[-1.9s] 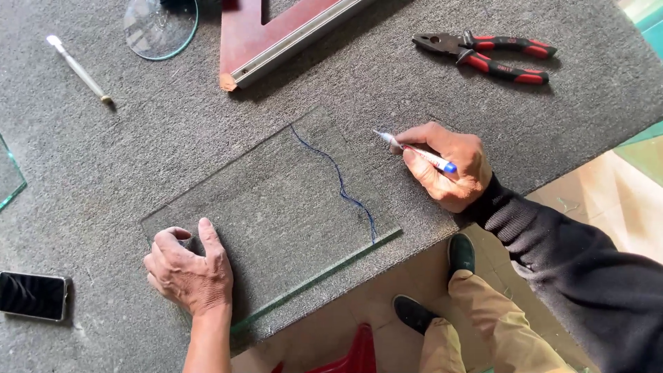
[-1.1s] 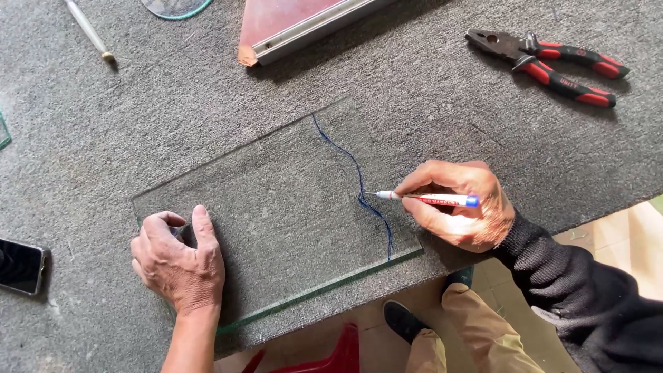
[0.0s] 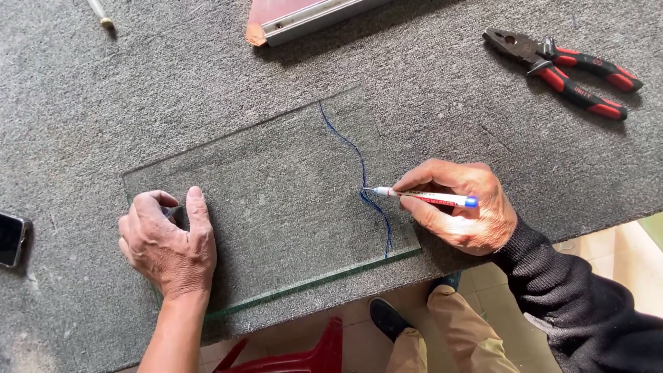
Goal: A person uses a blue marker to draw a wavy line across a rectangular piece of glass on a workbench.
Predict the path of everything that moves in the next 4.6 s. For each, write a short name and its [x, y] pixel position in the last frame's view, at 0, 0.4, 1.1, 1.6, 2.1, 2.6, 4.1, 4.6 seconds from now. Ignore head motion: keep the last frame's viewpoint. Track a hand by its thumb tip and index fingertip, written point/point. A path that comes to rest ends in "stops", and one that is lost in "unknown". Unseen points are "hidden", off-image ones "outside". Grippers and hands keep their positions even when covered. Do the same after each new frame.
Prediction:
white marker with blue end: [425, 196] [428, 187] [429, 190] [427, 188] [430, 191] [434, 182] [464, 234] [437, 248]
right hand: [402, 200]/[398, 194] [407, 189]/[402, 180] [407, 194]/[402, 185] [407, 192]/[402, 183] [408, 194]/[403, 186] [413, 188]/[408, 181] [448, 241]/[460, 243] [457, 249]/[458, 244]

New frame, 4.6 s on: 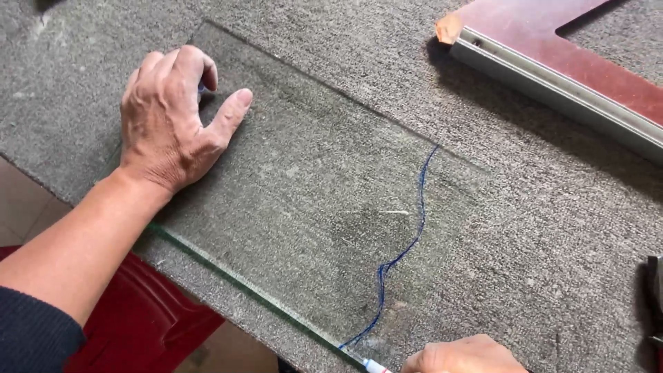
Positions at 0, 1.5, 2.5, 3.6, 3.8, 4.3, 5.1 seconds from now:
white marker with blue end: [381, 370] outside outside outside outside [475, 365] [483, 348]
translucent marker cap: [201, 93] [202, 88] [195, 86] [187, 85] stops
left hand: [246, 94]/[205, 95] [247, 93]/[211, 91] [243, 89]/[204, 91] [236, 85]/[185, 107] [235, 86]/[187, 104] [232, 85]/[186, 102] [235, 87]/[196, 89]
right hand: outside outside outside [422, 334]/[432, 367] [417, 333]/[424, 372] [437, 338]/[433, 344] [434, 314]/[438, 331]

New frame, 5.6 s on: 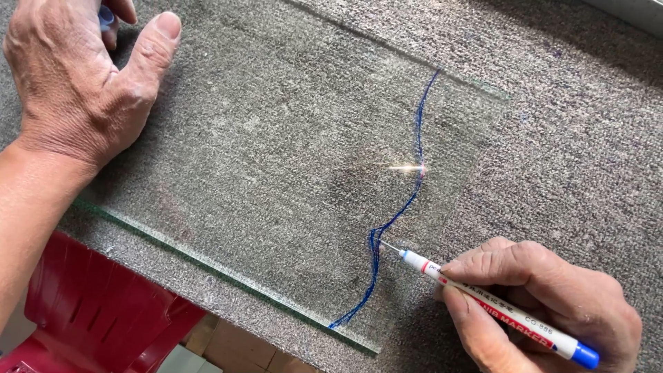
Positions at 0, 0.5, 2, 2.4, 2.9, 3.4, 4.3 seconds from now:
white marker with blue end: [495, 307] [498, 298] outside outside outside outside outside
left hand: [174, 19]/[127, 30] [169, 25]/[122, 23] [208, 288]/[250, 240] [312, 231]/[371, 184] [310, 239]/[359, 194] [301, 241]/[356, 207] [129, 311]/[103, 329]
right hand: [439, 282]/[444, 279] [443, 270]/[442, 275] outside outside outside outside outside

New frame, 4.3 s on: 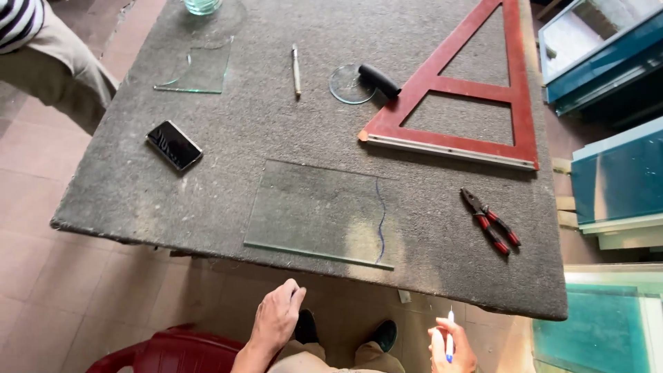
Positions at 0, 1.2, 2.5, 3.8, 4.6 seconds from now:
white marker with blue end: [450, 337] [459, 368] [460, 369] outside outside
translucent marker cap: hidden hidden [326, 226] [355, 195] [351, 205]
left hand: [301, 290]/[291, 304] [321, 249]/[330, 233] [324, 199]/[341, 206] [353, 166]/[365, 176] [345, 172]/[360, 180]
right hand: [435, 333]/[436, 321] [446, 358]/[448, 351] [443, 364]/[447, 355] outside/[458, 368] [452, 372]/[456, 363]

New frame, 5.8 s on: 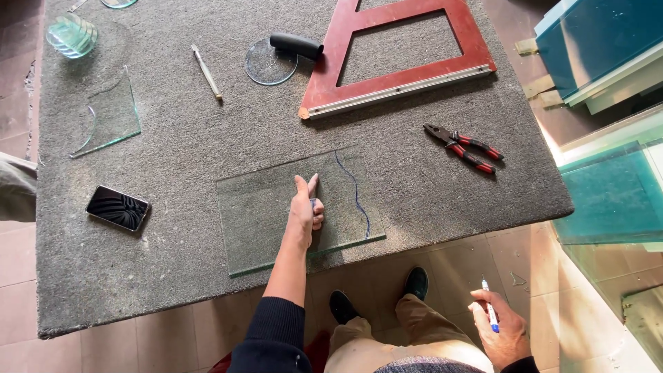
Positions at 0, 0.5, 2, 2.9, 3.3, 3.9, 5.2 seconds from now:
white marker with blue end: [490, 306] [488, 303] [475, 282] [430, 289] [418, 281] [442, 253] [383, 270]
translucent marker cap: [313, 203] [322, 236] [330, 273] [299, 308] [279, 318] [369, 266] [353, 263]
left hand: [296, 174]/[318, 175] [292, 213]/[311, 201] [336, 262]/[343, 269] [308, 305]/[302, 306] [285, 312]/[296, 305] [363, 266]/[375, 261] [346, 254]/[359, 249]
right hand: [474, 309]/[474, 299] [476, 304]/[471, 295] [463, 286]/[459, 277] [417, 292]/[416, 281] [407, 280]/[399, 275] [443, 241]/[428, 255] [365, 272]/[368, 275]

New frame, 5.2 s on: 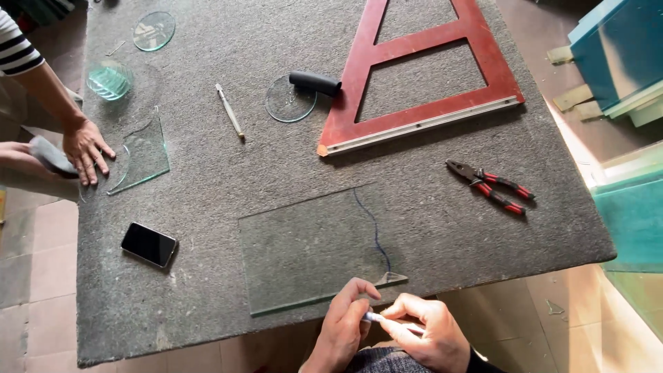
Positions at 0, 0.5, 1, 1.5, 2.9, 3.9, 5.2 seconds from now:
white marker with blue end: [402, 324] [344, 311] [422, 307] [425, 321] [432, 305] [419, 308] [414, 305]
rectangular glass sheet with blue wavy line: [318, 247] [318, 247] [321, 249] [318, 248] [282, 182] [278, 184] [279, 189]
translucent marker cap: [371, 316] [325, 303] [412, 291] [418, 304] [428, 288] [413, 291] [408, 288]
left hand: [364, 306]/[377, 301] [321, 283]/[331, 278] [308, 213]/[295, 198] [322, 216]/[297, 197] [300, 162]/[275, 167] [293, 163]/[275, 164] [293, 179]/[277, 173]
right hand: [383, 326]/[386, 329] [328, 309]/[325, 302] [411, 305]/[415, 313] [415, 320]/[413, 322] [421, 304]/[421, 304] [407, 307]/[406, 309] [403, 305]/[402, 305]

